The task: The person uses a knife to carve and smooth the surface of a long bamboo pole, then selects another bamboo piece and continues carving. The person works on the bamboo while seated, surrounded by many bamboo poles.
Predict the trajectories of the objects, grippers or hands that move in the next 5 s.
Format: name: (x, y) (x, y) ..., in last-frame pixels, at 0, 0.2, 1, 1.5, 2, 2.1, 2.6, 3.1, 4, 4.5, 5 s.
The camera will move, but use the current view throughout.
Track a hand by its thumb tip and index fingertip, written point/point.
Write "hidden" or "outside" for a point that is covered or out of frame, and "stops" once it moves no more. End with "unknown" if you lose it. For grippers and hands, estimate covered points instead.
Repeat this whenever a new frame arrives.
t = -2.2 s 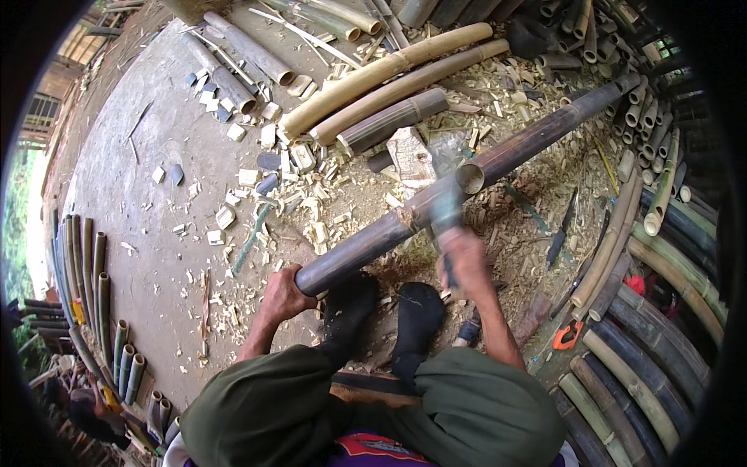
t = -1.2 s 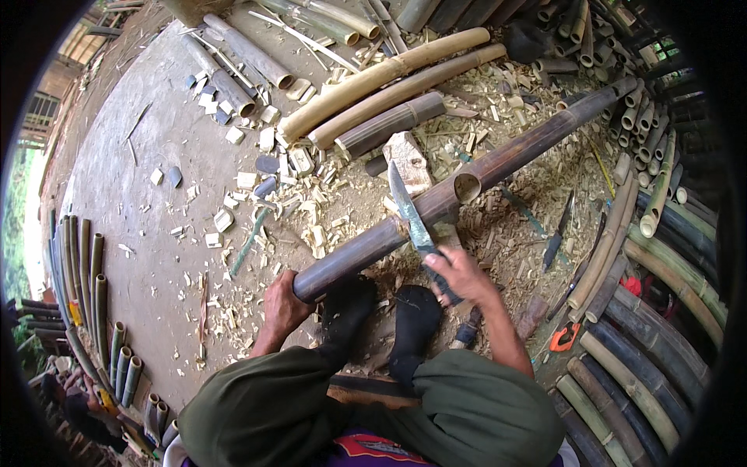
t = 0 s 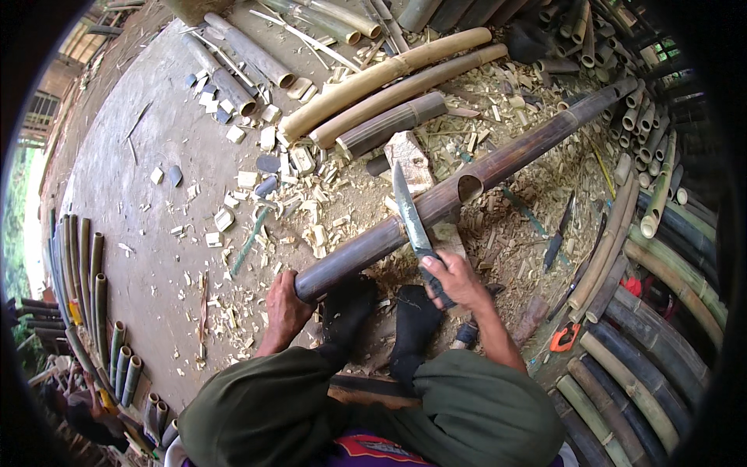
large knife with black wrapped handle: (417, 233) (456, 218) (446, 216) (412, 233) (441, 216) (463, 214) (362, 269) (429, 218) (414, 232) (427, 222) (453, 212)
left hand: (318, 294)/(297, 278) (319, 292)/(298, 276) (319, 293)/(296, 278) (319, 294)/(295, 280) (319, 294)/(295, 278) (321, 294)/(297, 278) (318, 294)/(295, 277) (309, 302)/(299, 283) (305, 306)/(295, 286) (305, 307)/(295, 278) (411, 233)/(399, 220)
right hand: (424, 258)/(422, 265) (452, 234)/(443, 242) (450, 231)/(438, 243) (415, 257)/(415, 269) (445, 238)/(436, 250) (460, 228)/(447, 240) (376, 289)/(384, 298) (436, 241)/(432, 254) (424, 254)/(424, 266) (430, 252)/(422, 261) (443, 243)/(433, 241)

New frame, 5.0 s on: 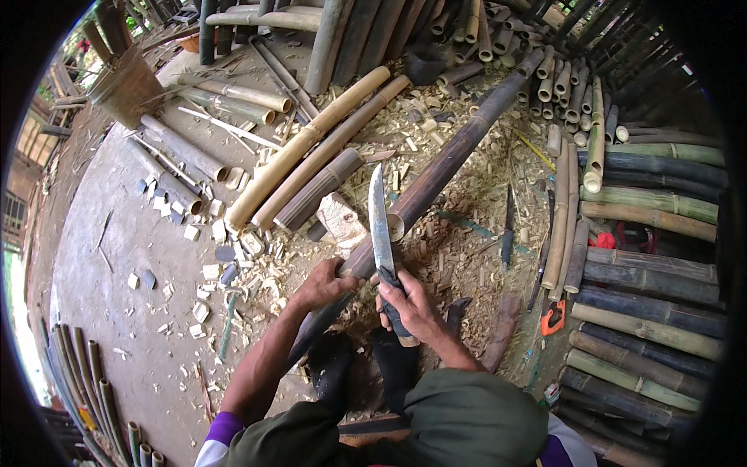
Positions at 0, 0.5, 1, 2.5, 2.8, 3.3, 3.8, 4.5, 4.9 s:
long dark bamboo pole with round holes: (423, 193) (372, 243) (400, 220) (394, 223) (393, 222) (399, 223) (394, 225) stops
large knife with black wrapped handle: (384, 255) (390, 267) (411, 244) (427, 198) (448, 184) (453, 182) (444, 180) (431, 199) (414, 212)
left hand: (360, 283)/(349, 274) (292, 343)/(272, 320) (354, 303)/(330, 284) (352, 307)/(332, 286) (354, 306)/(342, 283) (355, 302)/(337, 283) stops
right hand: (383, 284)/(376, 285) (392, 294)/(391, 284) (412, 265)/(407, 271) (437, 208)/(443, 220) (441, 200)/(444, 215) (456, 193)/(459, 203) (444, 191)/(452, 202) (439, 203)/(442, 214) (427, 220)/(435, 217)

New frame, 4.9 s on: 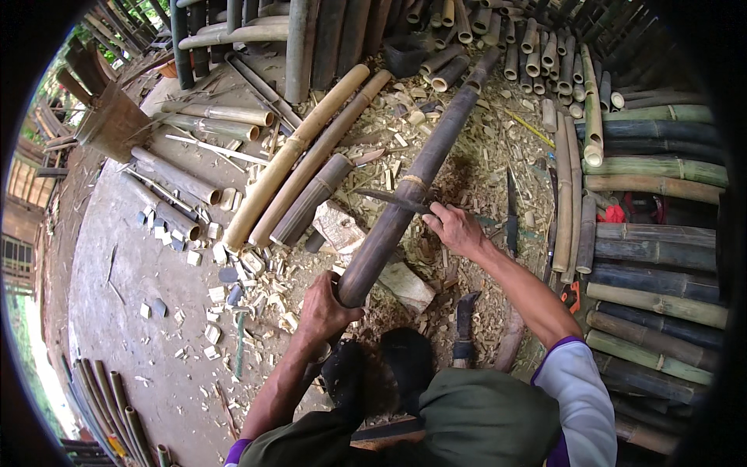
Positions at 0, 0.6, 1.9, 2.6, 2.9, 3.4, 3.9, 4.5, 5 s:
long dark bamboo pole with round holes: (391, 222) (395, 223) (392, 225) (392, 229) (390, 230) (382, 252) (334, 304) (331, 304) (327, 307)
large knife with black wrapped handle: (413, 208) (438, 185) (432, 188) (421, 189) (427, 192) (414, 227) (376, 303) (365, 299) (371, 287)
left hand: (361, 308)/(340, 284) (358, 310)/(339, 288) (357, 317)/(340, 291) (352, 313)/(354, 291) (353, 313)/(347, 289) (340, 360)/(324, 328) (273, 388)/(265, 358) (273, 376)/(257, 358) (272, 375)/(258, 361)
right hand: (427, 215)/(435, 210) (441, 192)/(443, 197) (440, 194)/(445, 200) (425, 209)/(434, 211) (424, 210)/(434, 216) (427, 249)/(436, 234) (389, 332)/(385, 323) (377, 311)/(378, 310) (380, 298)/(379, 300)

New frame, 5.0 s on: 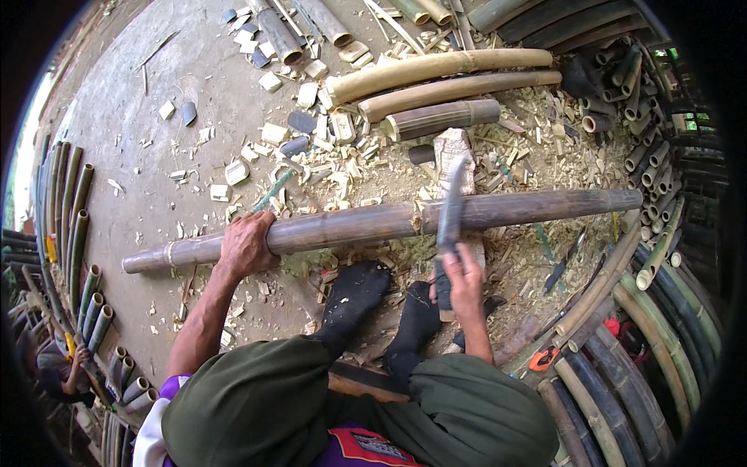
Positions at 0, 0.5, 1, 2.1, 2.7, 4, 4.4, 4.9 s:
long dark bamboo pole with round holes: (379, 221) (383, 219) (382, 219) (383, 218) (386, 216) (387, 220) (394, 221) (475, 215)
large knife with black wrapped handle: (448, 236) (460, 236) (438, 236) (466, 240) (352, 264) (368, 254) (509, 254) (523, 270)
left hand: (273, 255)/(268, 231) (272, 255)/(267, 229) (272, 256)/(267, 229) (271, 256)/(267, 227) (272, 253)/(268, 225) (287, 251)/(272, 225) (313, 249)/(312, 198) (389, 250)/(384, 217)
right hand: (452, 253)/(444, 252) (459, 252)/(450, 255) (434, 257)/(429, 258) (453, 250)/(445, 248) (376, 283)/(373, 281) (395, 272)/(390, 267) (498, 270)/(492, 263) (485, 286)/(490, 278)

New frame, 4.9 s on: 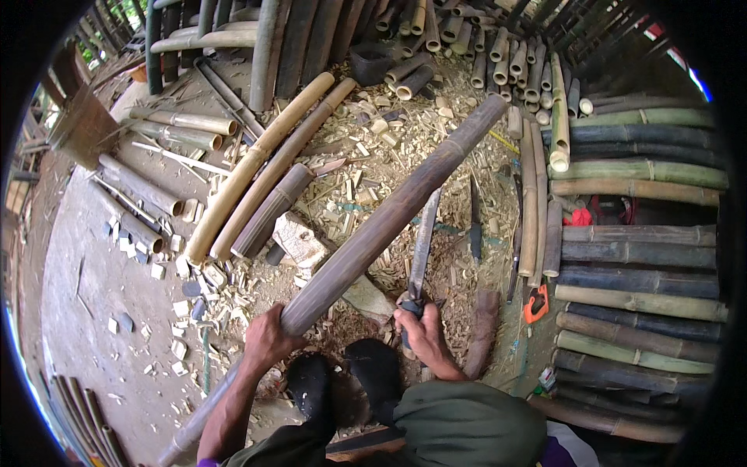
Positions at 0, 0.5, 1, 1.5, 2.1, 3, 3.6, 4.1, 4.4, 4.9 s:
long dark bamboo pole with round holes: (348, 263) (300, 307) (291, 317) stops
large knife with black wrapped handle: (418, 271) (425, 282) (389, 232) (378, 222) (390, 212) (383, 222) (374, 235) (376, 237) (380, 240) (373, 242)
left hand: (300, 342)/(282, 320) (259, 401)/(243, 381) (320, 309)/(300, 286) (314, 294)/(306, 284) (322, 306)/(301, 283) (320, 304)/(298, 280) (323, 310)/(297, 290) (320, 316)/(305, 294) (320, 314)/(293, 292) (318, 305)/(297, 288)
right hand: (393, 312)/(396, 301) (429, 289)/(414, 303) (394, 249)/(399, 258) (395, 227)/(403, 233) (390, 232)/(400, 233) (392, 233)/(400, 238) (394, 230)/(402, 235) (392, 239)/(399, 242) (388, 252)/(396, 254) (390, 241)/(397, 243)

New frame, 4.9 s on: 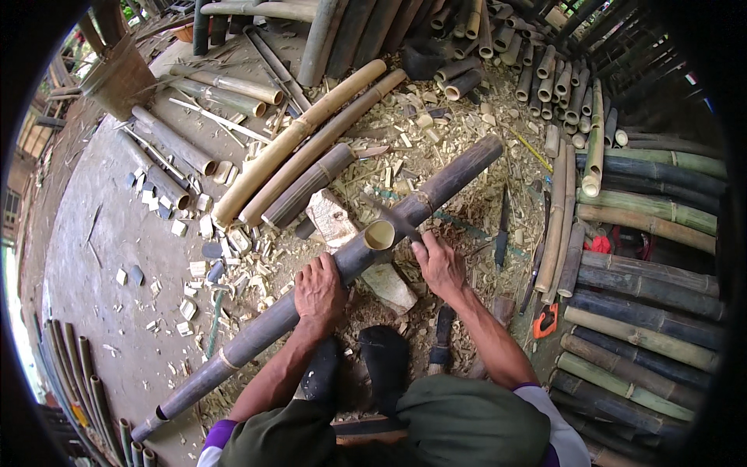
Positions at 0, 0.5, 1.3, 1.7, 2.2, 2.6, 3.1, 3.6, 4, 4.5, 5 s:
large knife with black wrapped handle: (411, 232) (413, 227) (408, 229) (459, 213) (427, 215) (427, 217) (456, 236) (443, 230) (464, 210) (433, 220) (461, 202)
left hand: (344, 285)/(327, 264) (343, 288)/(325, 266) (346, 293)/(325, 264) (351, 290)/(328, 264) (340, 297)/(326, 266) (332, 295)/(332, 271) (324, 303)/(307, 268) (317, 308)/(302, 282) (314, 305)/(299, 286) stops
right hand: (428, 234)/(433, 238) (432, 230)/(438, 231) (431, 234)/(436, 237) (450, 225)/(453, 228) (432, 228)/(435, 231) (421, 236)/(425, 240) (447, 263)/(448, 241) (451, 248)/(444, 250) (470, 224)/(461, 228) (451, 231)/(443, 233) (472, 219)/(461, 221)

